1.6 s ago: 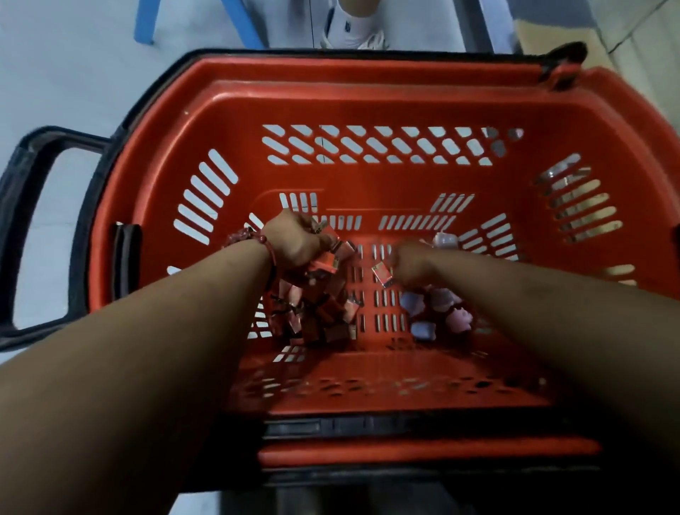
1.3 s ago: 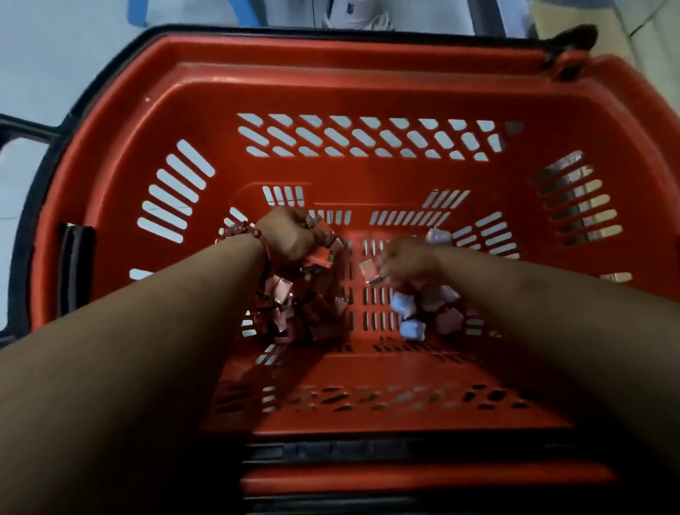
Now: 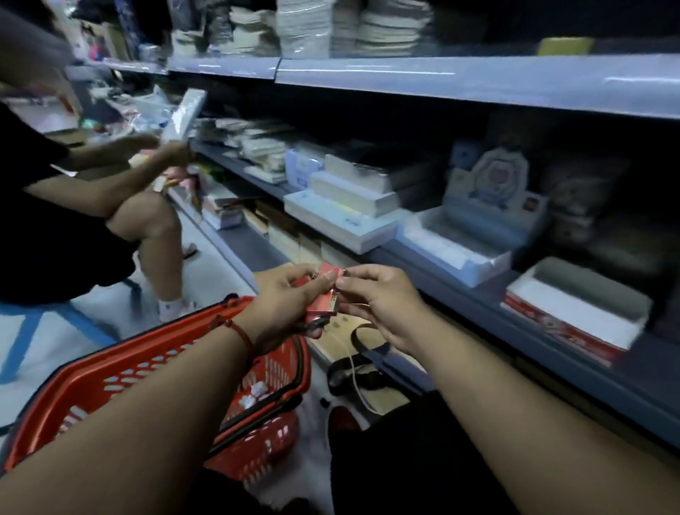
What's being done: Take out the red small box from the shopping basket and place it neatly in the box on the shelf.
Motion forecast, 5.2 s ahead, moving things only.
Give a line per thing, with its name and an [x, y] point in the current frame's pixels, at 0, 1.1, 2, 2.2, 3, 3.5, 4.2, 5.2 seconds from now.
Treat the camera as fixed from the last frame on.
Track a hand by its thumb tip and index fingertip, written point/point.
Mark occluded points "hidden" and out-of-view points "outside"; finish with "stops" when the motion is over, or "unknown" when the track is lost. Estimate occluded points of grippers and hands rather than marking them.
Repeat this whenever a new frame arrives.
bunch of small red boxes: [319, 301] [498, 291] [494, 334] [494, 332] [469, 300] [465, 301] [479, 307] [481, 305]
small red box: [329, 275] [568, 276] [528, 295] [525, 293] hidden hidden [517, 276] [517, 276]
small red box: hidden hidden hidden hidden hidden [493, 286] [544, 289] [528, 289]
red and white cardboard display box: [576, 308] [576, 308] [573, 322] [575, 316] [559, 292] stops
left hand: [336, 272]/[338, 280] [520, 266]/[523, 259] [531, 314]/[533, 294] [531, 310]/[536, 290] [492, 271]/[494, 285] [485, 266]/[482, 277] [497, 278]/[491, 293] [493, 275]/[495, 288]
right hand: [338, 285]/[337, 279] [594, 273]/[580, 272] [536, 294]/[537, 284] [533, 309]/[525, 294] [509, 269]/[514, 278] [503, 278]/[499, 279] [564, 287]/[549, 268] [534, 292]/[537, 293]

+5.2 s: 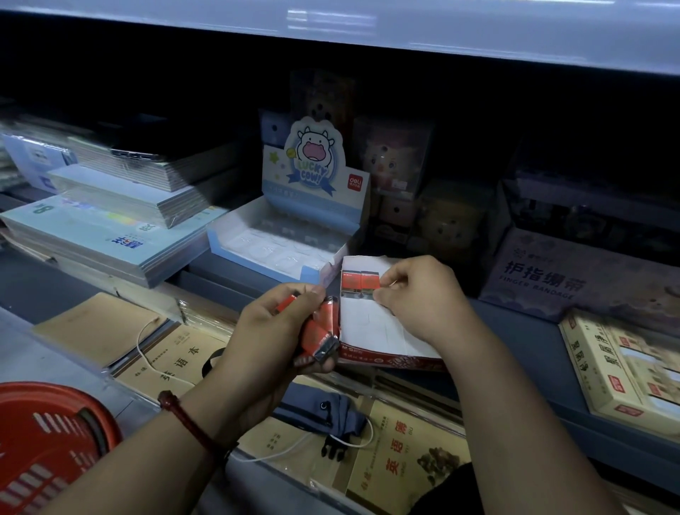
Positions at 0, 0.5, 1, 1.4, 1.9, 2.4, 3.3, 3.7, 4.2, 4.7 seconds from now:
bunch of small red boxes: [318, 329] [314, 335] [316, 337] [318, 338] [318, 339] [313, 331] [304, 326] stops
small red box: hidden [327, 309] [371, 274] [395, 283] [384, 284] [386, 284] stops
small red box: hidden hidden hidden hidden hidden [320, 329] [386, 270] [413, 284] [404, 284] [404, 284]
left hand: [324, 288]/[331, 301] [312, 303]/[334, 288] [315, 305]/[333, 289] [316, 305]/[334, 287] [316, 304]/[334, 286] [317, 282]/[329, 289] [310, 278]/[319, 283] stops
right hand: [375, 287]/[379, 287] [328, 293]/[331, 303] [377, 256]/[376, 265] [401, 277]/[407, 255] [396, 285]/[391, 283] [325, 292]/[330, 299] [395, 261]/[395, 252] [429, 264]/[415, 252] [413, 286]/[403, 280] [417, 288]/[409, 283]

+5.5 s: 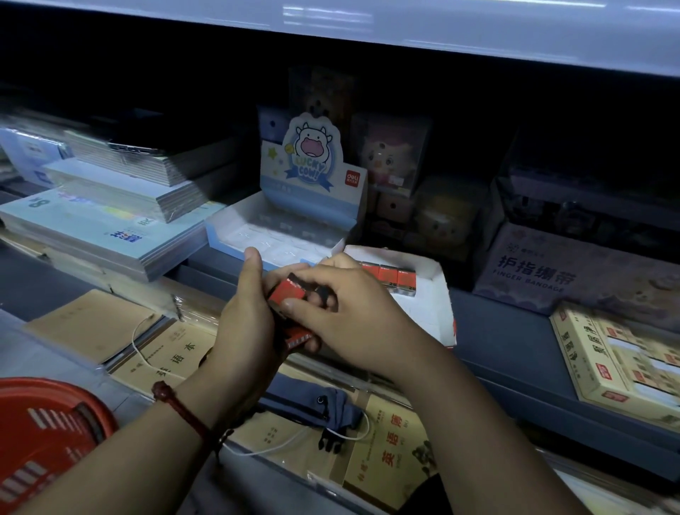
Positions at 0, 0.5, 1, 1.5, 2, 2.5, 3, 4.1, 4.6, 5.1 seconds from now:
bunch of small red boxes: [294, 329] [303, 318] [312, 316] [314, 316] [308, 316] [308, 322] [310, 321] [315, 329] hidden hidden
small red box: [288, 294] [388, 253] [431, 277] [426, 280] [427, 281] [427, 281] hidden hidden hidden hidden
small red box: hidden [299, 303] [308, 301] [310, 302] [303, 297] [308, 278] [359, 299] hidden [351, 294] [351, 294]
small red box: hidden hidden hidden hidden hidden hidden hidden [322, 293] [377, 275] [372, 298]
small red box: hidden hidden hidden hidden hidden hidden hidden [315, 333] [316, 309] [315, 278]
left hand: [258, 247]/[319, 281] [284, 255]/[326, 270] [297, 254]/[334, 270] [299, 254]/[334, 272] [276, 245]/[328, 264] [276, 240]/[315, 252] [294, 253]/[323, 265] [322, 304]/[318, 231] [307, 308]/[316, 248] [328, 298]/[309, 235]
right hand: [282, 300]/[271, 288] [391, 245]/[395, 242] [438, 262]/[446, 266] [433, 276]/[425, 283] [316, 286]/[316, 277] [314, 298]/[312, 276] [346, 310]/[380, 317] [334, 280]/[333, 291] [397, 275]/[392, 276] [373, 299]/[386, 308]

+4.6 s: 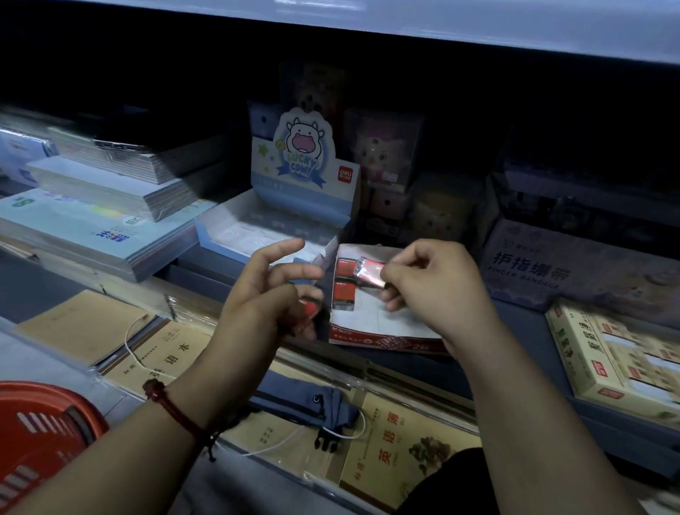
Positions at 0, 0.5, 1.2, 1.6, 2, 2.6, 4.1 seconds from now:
small red box: [371, 273] [365, 297] [364, 295] [364, 295] [364, 295] [364, 295] hidden
small red box: [308, 309] [307, 277] [329, 275] [347, 288] [386, 305] [384, 297] hidden
left hand: [298, 308]/[308, 246] [320, 298]/[300, 233] [334, 299]/[328, 253] [354, 309]/[352, 262] [339, 306]/[349, 272] [336, 303]/[337, 275] outside
right hand: [390, 273]/[386, 274] [367, 297]/[380, 307] [356, 263]/[356, 270] [355, 273]/[352, 276] [399, 286]/[396, 289] [387, 296]/[390, 292] outside

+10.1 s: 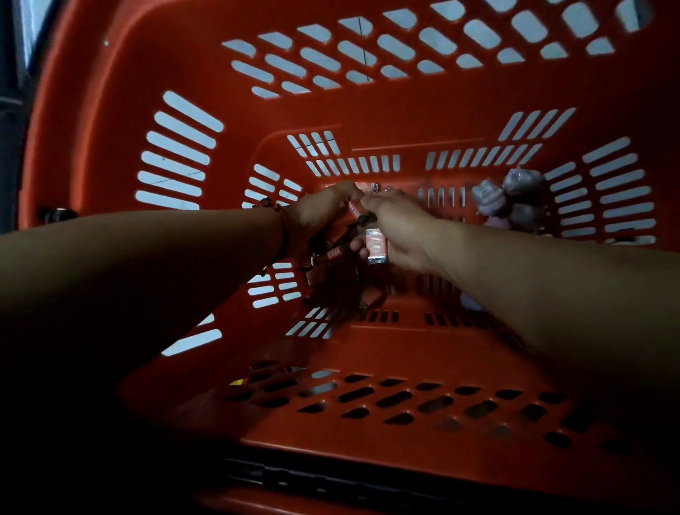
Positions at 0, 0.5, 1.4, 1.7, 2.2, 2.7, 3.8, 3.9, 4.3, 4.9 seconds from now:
bunch of small red boxes: [345, 228] [348, 224] [344, 217] [346, 214] [344, 220] [344, 217] hidden hidden hidden hidden
right hand: [365, 200]/[359, 202] [373, 203]/[362, 204] [384, 209]/[374, 190] [367, 208]/[373, 200] [365, 212]/[368, 208] [392, 245]/[365, 222] unknown

